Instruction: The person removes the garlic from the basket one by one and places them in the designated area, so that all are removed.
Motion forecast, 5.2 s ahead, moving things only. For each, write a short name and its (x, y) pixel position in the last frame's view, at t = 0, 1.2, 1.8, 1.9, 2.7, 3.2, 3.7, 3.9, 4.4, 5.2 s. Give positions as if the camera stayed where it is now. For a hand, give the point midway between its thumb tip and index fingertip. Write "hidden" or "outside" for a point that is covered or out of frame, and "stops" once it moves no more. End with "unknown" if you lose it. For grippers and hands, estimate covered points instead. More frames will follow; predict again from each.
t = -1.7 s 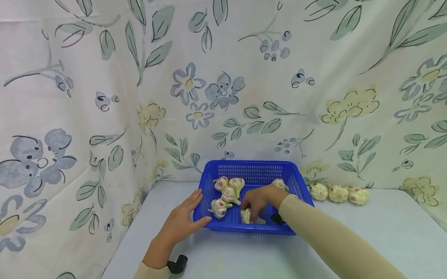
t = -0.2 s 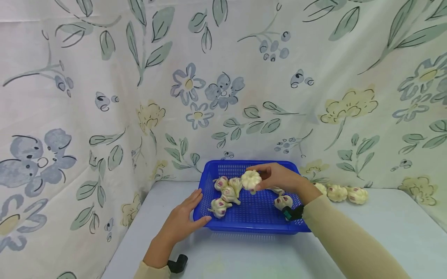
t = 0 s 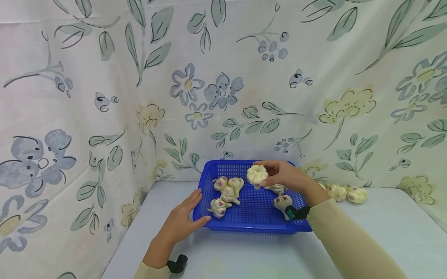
white garlic bulb: (257, 175) (327, 183) (329, 193) (331, 195) (331, 203) (325, 206) stops
right hand: (256, 176) (330, 182) (333, 193) (333, 194) (332, 202) (328, 207) stops

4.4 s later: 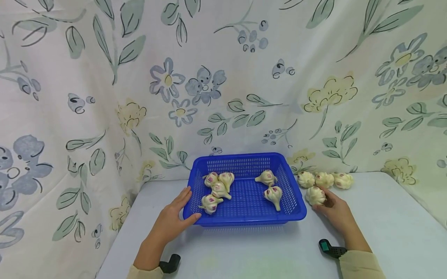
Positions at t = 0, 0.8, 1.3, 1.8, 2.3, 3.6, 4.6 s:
long-stemmed garlic bulb: (274, 195) (274, 195) (274, 195) (274, 195) (274, 195) (265, 200) (261, 202)
right hand: (317, 196) (316, 194) (316, 194) (320, 181) (277, 180) (268, 198) (258, 204)

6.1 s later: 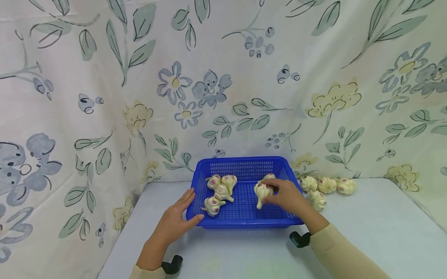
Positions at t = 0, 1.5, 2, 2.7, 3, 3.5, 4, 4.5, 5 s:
long-stemmed garlic bulb: (263, 192) (307, 179) (340, 186) (347, 202) (345, 201) (340, 199) stops
right hand: (261, 193) (310, 178) (345, 186) (354, 202) (352, 201) (348, 198) (342, 198) (345, 199) (350, 192)

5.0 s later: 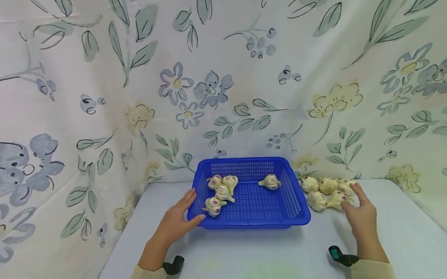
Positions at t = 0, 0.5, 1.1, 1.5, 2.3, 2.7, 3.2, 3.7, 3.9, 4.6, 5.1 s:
white garlic bulb: (270, 182) (270, 182) (270, 182) (270, 182) (261, 185) (255, 188) (252, 187) (253, 187) (253, 187) (252, 188) (248, 183)
right hand: (351, 192) (314, 154) (267, 158) (265, 166) (261, 181) (256, 187) (253, 190) (252, 189) (253, 189) (252, 190) (248, 185)

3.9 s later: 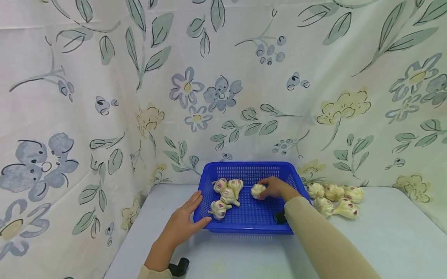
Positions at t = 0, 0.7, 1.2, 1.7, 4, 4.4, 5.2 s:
white garlic bulb: (258, 191) (258, 191) (253, 186) (254, 175) hidden (368, 206) (367, 206)
right hand: (258, 193) (258, 194) (253, 189) (254, 175) unknown

